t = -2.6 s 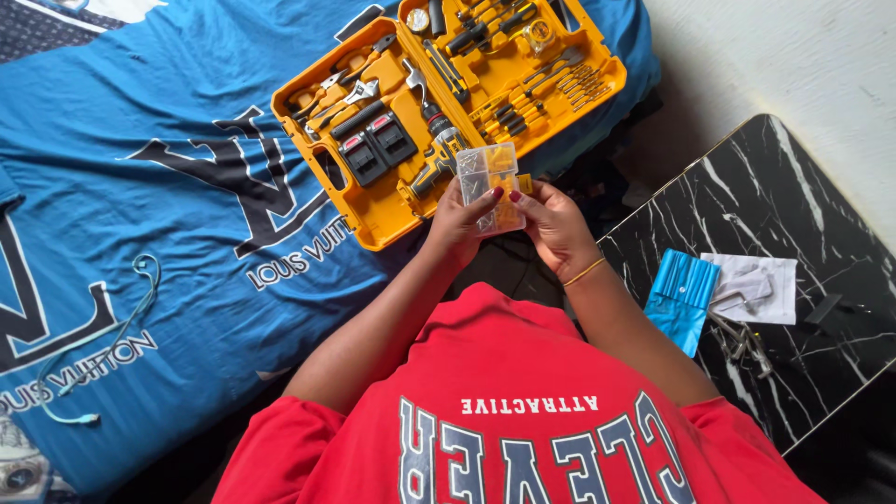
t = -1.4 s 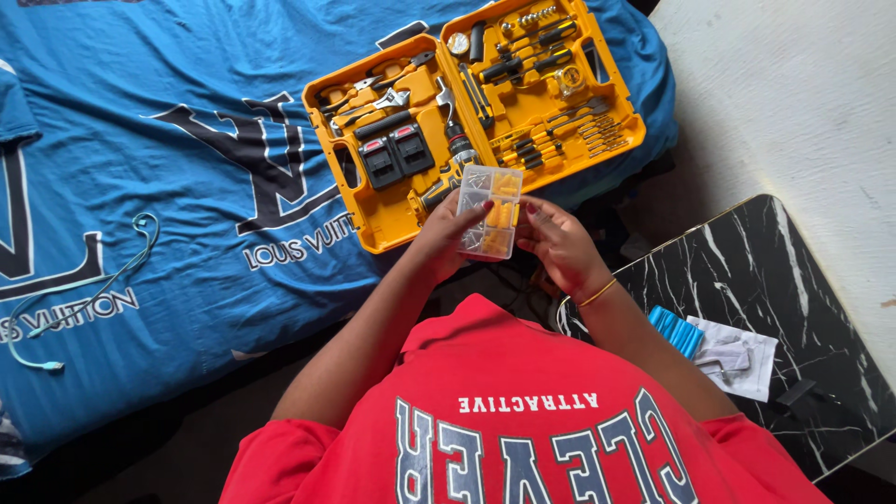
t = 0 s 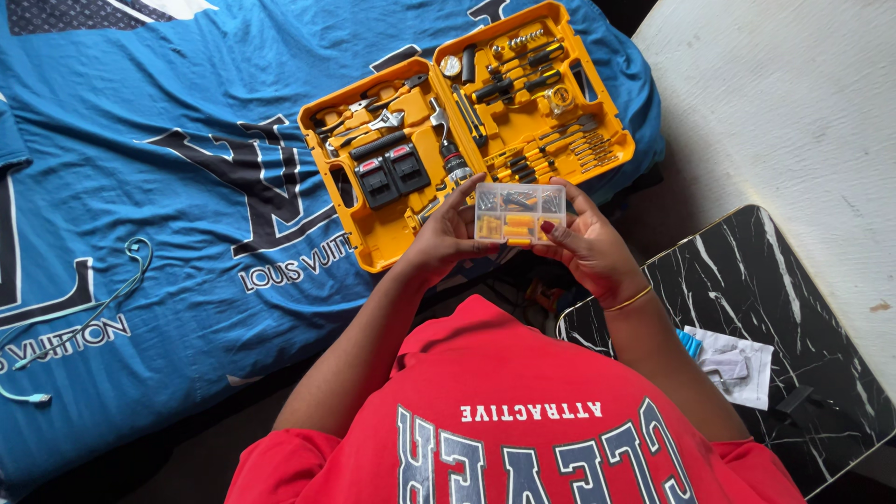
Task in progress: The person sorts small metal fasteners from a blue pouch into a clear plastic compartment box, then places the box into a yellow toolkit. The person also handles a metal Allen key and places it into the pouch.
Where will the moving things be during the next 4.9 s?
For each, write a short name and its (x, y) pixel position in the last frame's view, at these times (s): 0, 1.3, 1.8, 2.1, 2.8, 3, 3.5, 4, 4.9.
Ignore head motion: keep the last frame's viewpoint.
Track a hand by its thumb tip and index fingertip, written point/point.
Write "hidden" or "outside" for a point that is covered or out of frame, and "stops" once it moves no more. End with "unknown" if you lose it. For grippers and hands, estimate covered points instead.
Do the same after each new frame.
clear plastic compartment box: (519, 213) (551, 198) (554, 121) (546, 123) (546, 120) (547, 122) (547, 124) stops
left hand: (492, 247)/(484, 177) (523, 190)/(529, 168) (524, 130)/(518, 127) (539, 134)/(516, 111) (540, 142)/(517, 115) (538, 144)/(518, 118) (537, 149)/(516, 118) (537, 154)/(515, 117) (537, 156)/(507, 117)
right hand: (548, 225)/(551, 180) (576, 192)/(569, 189) (559, 139)/(561, 132) (550, 150)/(555, 147) (564, 94)/(564, 93) (567, 95)/(567, 98) (567, 89)/(569, 81) (572, 90)/(578, 85) (548, 139)/(551, 96)

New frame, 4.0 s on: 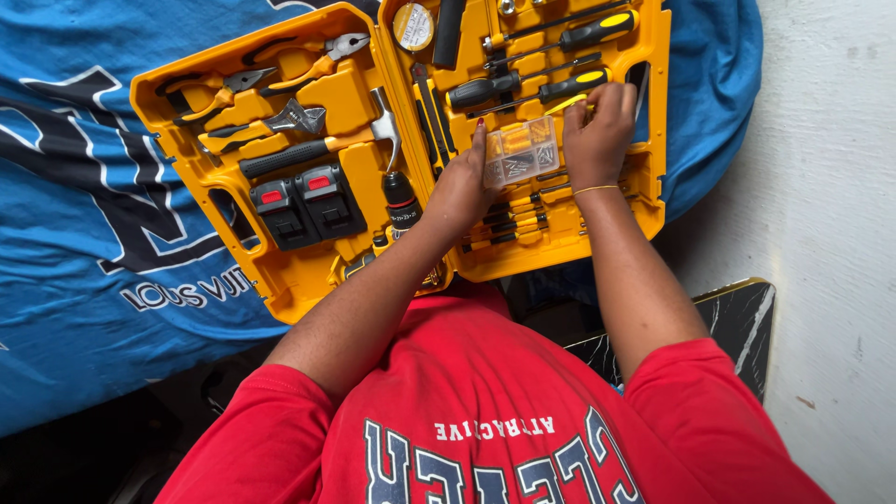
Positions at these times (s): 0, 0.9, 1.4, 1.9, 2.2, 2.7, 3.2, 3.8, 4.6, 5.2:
clear plastic compartment box: (522, 151) (513, 154) (507, 161) (509, 168) (508, 170) (507, 173) (509, 169) (515, 177) stops
yellow tape measure with strap: (588, 137) (588, 137) (588, 137) (588, 137) (588, 137) (588, 137) (588, 137) (588, 137) (583, 165) (693, 140)
left hand: (497, 191)/(476, 118) (496, 193)/(463, 116) (492, 194)/(463, 124) (476, 190)/(461, 130) (481, 192)/(468, 137) (471, 202)/(467, 154) (474, 206)/(477, 164) (470, 202)/(469, 168) stops
right hand: (579, 102)/(592, 101) (518, 181)/(541, 115) (510, 190)/(545, 121) (508, 193)/(540, 129) (506, 198)/(542, 129) (509, 199)/(547, 138) (526, 193)/(543, 158) (536, 175)/(547, 151) (585, 190)/(580, 135) (661, 160)/(710, 114)

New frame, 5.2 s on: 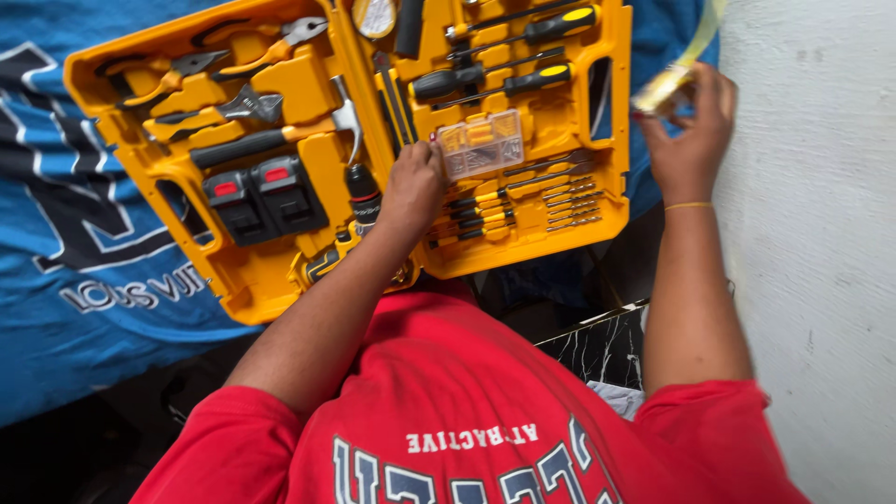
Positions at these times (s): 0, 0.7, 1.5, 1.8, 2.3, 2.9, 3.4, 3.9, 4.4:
clear plastic compartment box: (480, 144) (467, 129) (465, 155) (465, 175) (471, 171) (471, 174) stops
yellow tape measure with strap: (662, 90) (640, 157) stops
left hand: (440, 176)/(435, 140) (437, 174)/(420, 115) (422, 178)/(423, 146) (422, 198)/(435, 153) (425, 194)/(433, 148) (448, 206)/(452, 149) (454, 192)/(454, 143) stops
right hand: (632, 119)/(677, 68) (505, 134)/(503, 107) (483, 172)/(500, 146) (486, 152)/(492, 143) (492, 139)/(507, 141) (497, 144)/(512, 144) (492, 145)/(512, 144) (494, 152)/(509, 148) (501, 148)/(513, 149)

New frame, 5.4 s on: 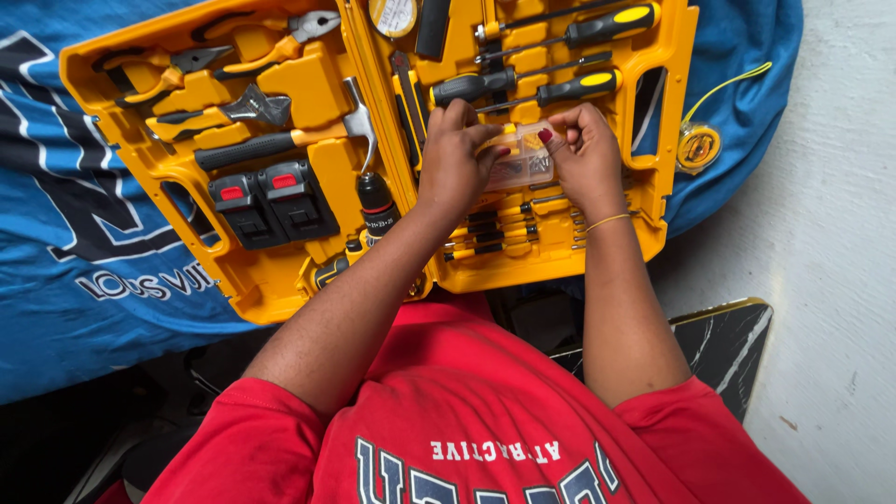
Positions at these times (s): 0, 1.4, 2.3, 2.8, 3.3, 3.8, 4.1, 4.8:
left hand: (503, 150)/(498, 125) (508, 178)/(499, 123) (501, 185)/(499, 120) (502, 184)/(497, 119) (497, 179)/(500, 119) (509, 186)/(504, 125) (503, 179)/(505, 122) (503, 193)/(505, 125)
right hand: (539, 130)/(550, 125) (541, 124)/(558, 132) (545, 176)/(550, 116) (546, 147)/(564, 116) (549, 145)/(563, 123) (556, 123)/(563, 125) (558, 129)/(560, 124) (550, 134)/(561, 130)

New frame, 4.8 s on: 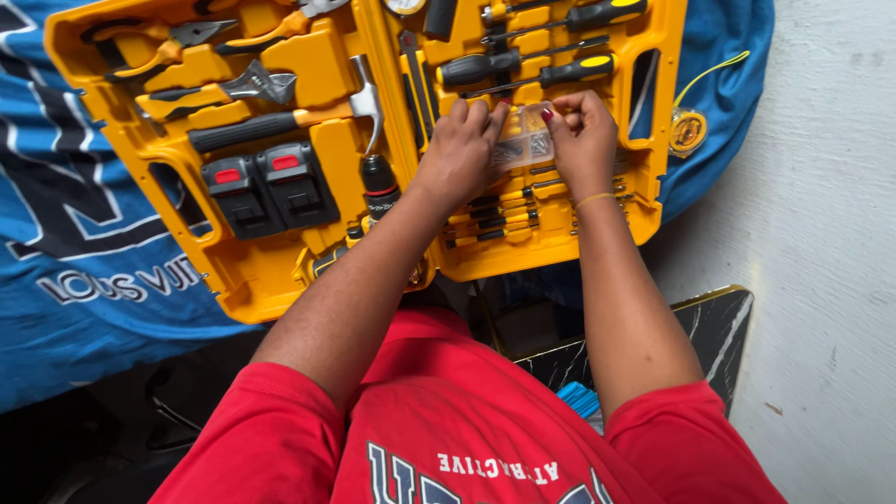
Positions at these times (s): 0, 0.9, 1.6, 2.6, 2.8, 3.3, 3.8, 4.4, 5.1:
clear plastic compartment box: (517, 139) (492, 144) (495, 158) (534, 153) (538, 151) (556, 127) (574, 120) stops
yellow tape measure with strap: (686, 132) (686, 132) (686, 132) (686, 132) (686, 132) (686, 132) (703, 63) (652, 77) (600, 126)
left hand: (502, 173)/(502, 101) (483, 189)/(474, 140) (483, 182)/(477, 134) (474, 161)/(487, 114) (473, 153)/(486, 111) (493, 172)/(497, 114) (538, 155)/(539, 124) (605, 130)/(602, 79) (563, 165)/(570, 117)
right hand: (546, 113)/(557, 108) (487, 141)/(496, 94) (502, 141)/(507, 99) (539, 163)/(553, 105) (539, 152)/(550, 91) (678, 121)/(701, 99) (667, 69)/(715, 36) (657, 87)/(653, 50) (611, 134)/(613, 105)

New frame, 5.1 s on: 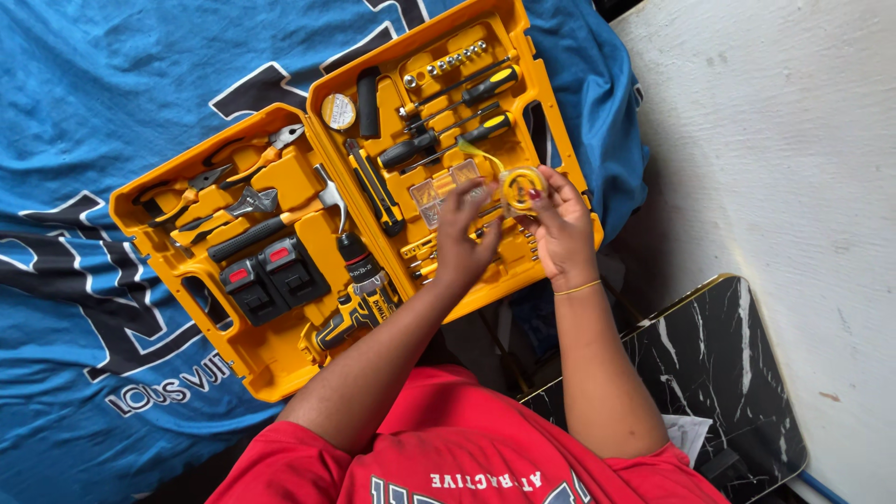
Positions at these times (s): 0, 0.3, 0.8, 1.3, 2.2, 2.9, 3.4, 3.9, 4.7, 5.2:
yellow tape measure with strap: (522, 189) (520, 193) (523, 169) (519, 165) (523, 168) (520, 165) (513, 161) (510, 190) stops
left hand: (503, 223)/(497, 186) (475, 211)/(499, 156) (501, 204)/(499, 169) (507, 226)/(500, 186) (506, 197)/(503, 151) (513, 203)/(501, 151) (521, 199)/(505, 139) (497, 226)/(500, 182) (437, 350)/(453, 336) outside/(486, 503)
right hand: (537, 194)/(540, 172) (537, 197)/(534, 175) (536, 175)/(545, 167) (535, 170)/(540, 151) (520, 199)/(537, 149) (523, 189)/(518, 141) (517, 184)/(512, 141) (530, 220)/(529, 192) (510, 364)/(502, 345) outside

